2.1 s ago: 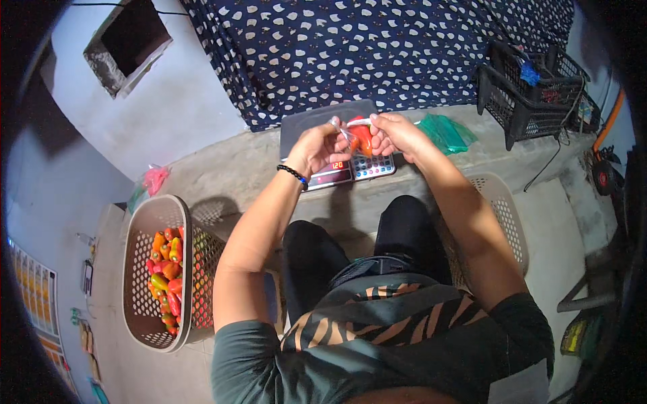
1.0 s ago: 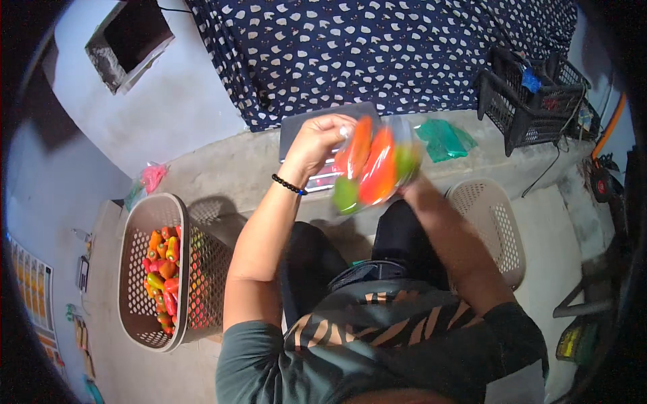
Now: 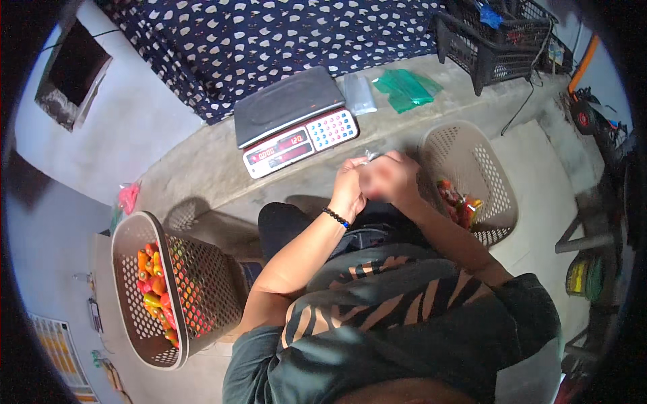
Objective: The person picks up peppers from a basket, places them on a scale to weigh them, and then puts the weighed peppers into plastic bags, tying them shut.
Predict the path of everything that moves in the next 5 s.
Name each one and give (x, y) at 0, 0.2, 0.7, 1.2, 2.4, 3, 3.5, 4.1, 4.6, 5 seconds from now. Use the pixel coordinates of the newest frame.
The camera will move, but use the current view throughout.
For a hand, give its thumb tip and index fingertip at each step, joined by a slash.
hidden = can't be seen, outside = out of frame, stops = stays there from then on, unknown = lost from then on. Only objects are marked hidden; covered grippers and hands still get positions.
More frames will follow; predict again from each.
clear bag of peppers: (368, 174) (372, 179) (375, 181) (370, 178) (375, 199) (380, 200) (377, 197) (416, 170) (457, 175) hidden
left hand: (366, 168)/(372, 161) (367, 169)/(372, 165) (368, 170)/(370, 162) (365, 170)/(367, 164) (370, 177)/(372, 177) (364, 174)/(374, 181) (367, 175)/(372, 176) (377, 184)/(368, 153) (281, 203)/(275, 189) (269, 205)/(262, 192)
right hand: (368, 174)/(374, 170) (374, 167)/(376, 165) (373, 177)/(375, 171) (373, 177)/(378, 173) (378, 177)/(379, 173) (379, 183)/(383, 179) (379, 182)/(383, 180) (436, 139)/(435, 143) (465, 150)/(473, 145) (415, 191)/(420, 177)

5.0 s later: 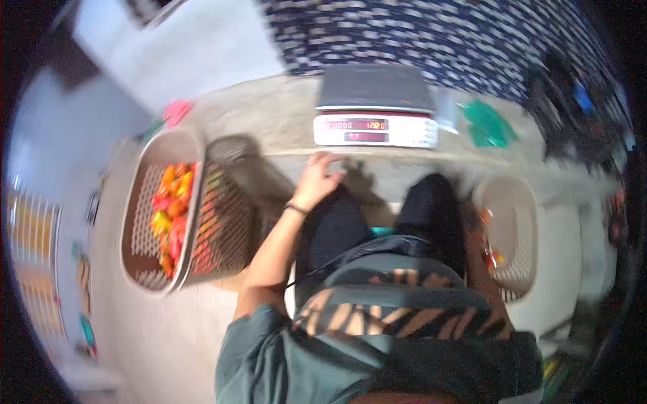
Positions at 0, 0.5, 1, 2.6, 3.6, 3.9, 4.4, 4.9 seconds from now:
yellow-orange pepper: hidden hidden hidden (209, 132) (331, 90) (370, 82) stops
orange and yellow pepper: hidden hidden hidden (219, 82) (383, 69) (385, 73) (389, 78) (393, 84)
short red-orange pepper: hidden hidden hidden (214, 103) (397, 85) (401, 84) (407, 82) (407, 82)
left hand: (336, 172)/(334, 157) (195, 152)/(186, 147) (189, 183)/(172, 181) (211, 92)/(208, 79) (394, 94)/(399, 80) (407, 95)/(410, 82) (401, 96)/(408, 74) (357, 96)/(355, 67)
right hand: (461, 225)/(472, 214) (473, 231)/(484, 224) (476, 233)/(485, 226) (473, 236)/(480, 234) (465, 242)/(474, 237) (463, 241)/(467, 236) stops

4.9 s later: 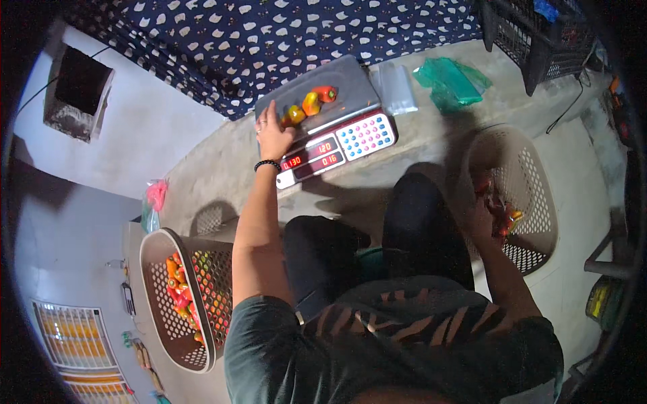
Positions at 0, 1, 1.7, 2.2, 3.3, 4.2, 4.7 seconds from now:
red pepper: hidden hidden (149, 228) (271, 119) (273, 126) stops
left hand: (287, 130)/(270, 102) (195, 272)/(196, 268) (162, 233)/(163, 229) (275, 127)/(265, 135) (271, 150)/(261, 146) (269, 142)/(261, 137) (312, 103)/(301, 90)

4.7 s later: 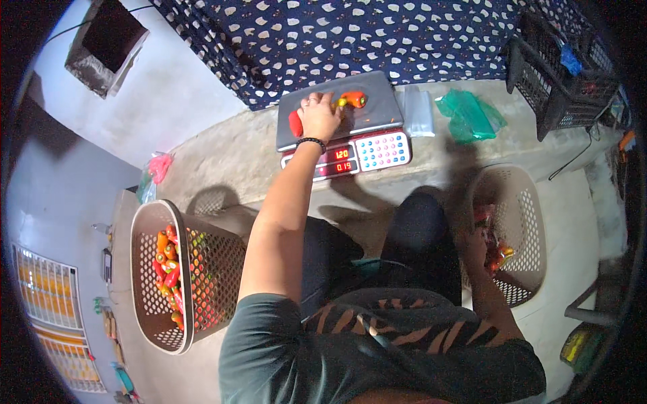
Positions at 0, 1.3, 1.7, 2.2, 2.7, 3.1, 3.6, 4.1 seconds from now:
plump orange pepper: hidden hidden hidden (244, 110) (305, 108) (348, 111) (346, 113) (342, 109)
left hand: (337, 108)/(328, 94) (161, 240)/(157, 232) (153, 236)/(149, 235) (241, 117)/(235, 107) (341, 122)/(346, 112) (335, 123)/(343, 104) (333, 123)/(341, 106) (314, 109)/(321, 94)
right hand: (462, 239)/(472, 234) (464, 234)/(467, 220) (468, 240)/(472, 226) (465, 235)/(465, 221) (462, 243)/(466, 239) (460, 240)/(464, 230) (461, 242)/(465, 230) (465, 238)/(469, 226)

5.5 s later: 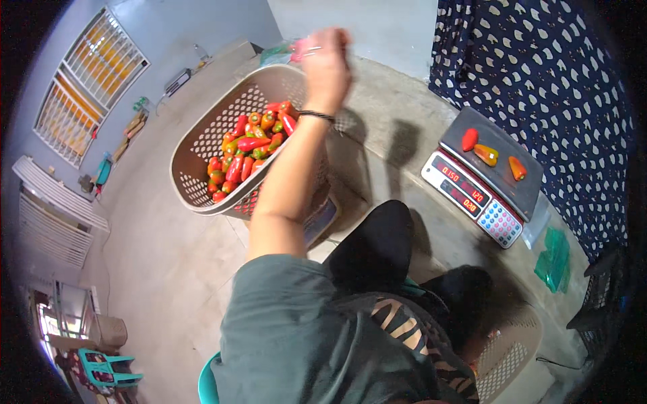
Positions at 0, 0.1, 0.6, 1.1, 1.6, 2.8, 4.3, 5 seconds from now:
long red-orange pepper: hidden hidden (295, 109) (419, 90) hidden (504, 181) hidden hidden
left hand: (340, 54)/(344, 39) (289, 69)/(284, 54) (292, 114)/(284, 109) (415, 93)/(419, 79) (498, 179)/(502, 177) (492, 173)/(507, 175) (258, 86)/(247, 79) (293, 116)/(296, 105)
right hand: (471, 314)/(479, 312) (470, 314)/(478, 312) (469, 313)/(477, 311) (469, 327)/(475, 327) (464, 336)/(468, 337) (463, 335)/(469, 334) (474, 319)/(485, 317) (475, 312)/(484, 311)

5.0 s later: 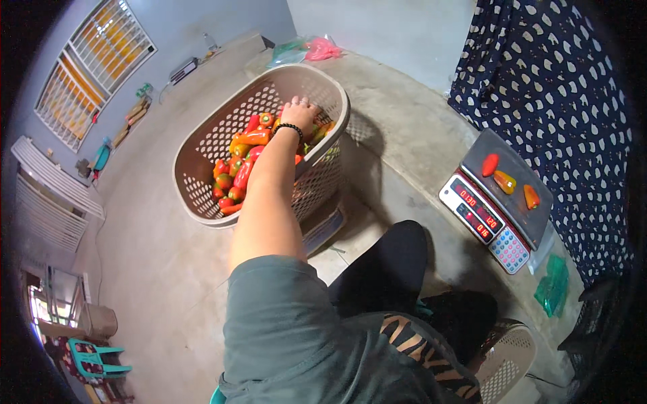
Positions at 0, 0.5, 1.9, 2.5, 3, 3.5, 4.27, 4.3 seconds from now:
tapered orange pepper: hidden (302, 81) (517, 204) stops
empty clear plastic bag: hidden hidden hidden hidden hidden (533, 241) (574, 235) (573, 232)
left hand: (308, 121)/(312, 109) (292, 86)/(287, 71) (515, 200)/(520, 185) (516, 204)/(521, 181) (515, 184)/(525, 175) (417, 236)/(423, 225) (422, 240)/(424, 234) (421, 239)/(423, 234)
right hand: (473, 330)/(482, 329) (470, 327)/(478, 326) (461, 351)/(463, 353) (462, 350)/(464, 351) (490, 333)/(494, 331) (531, 249)/(532, 249) (583, 243)/(582, 239) (586, 239)/(584, 236)

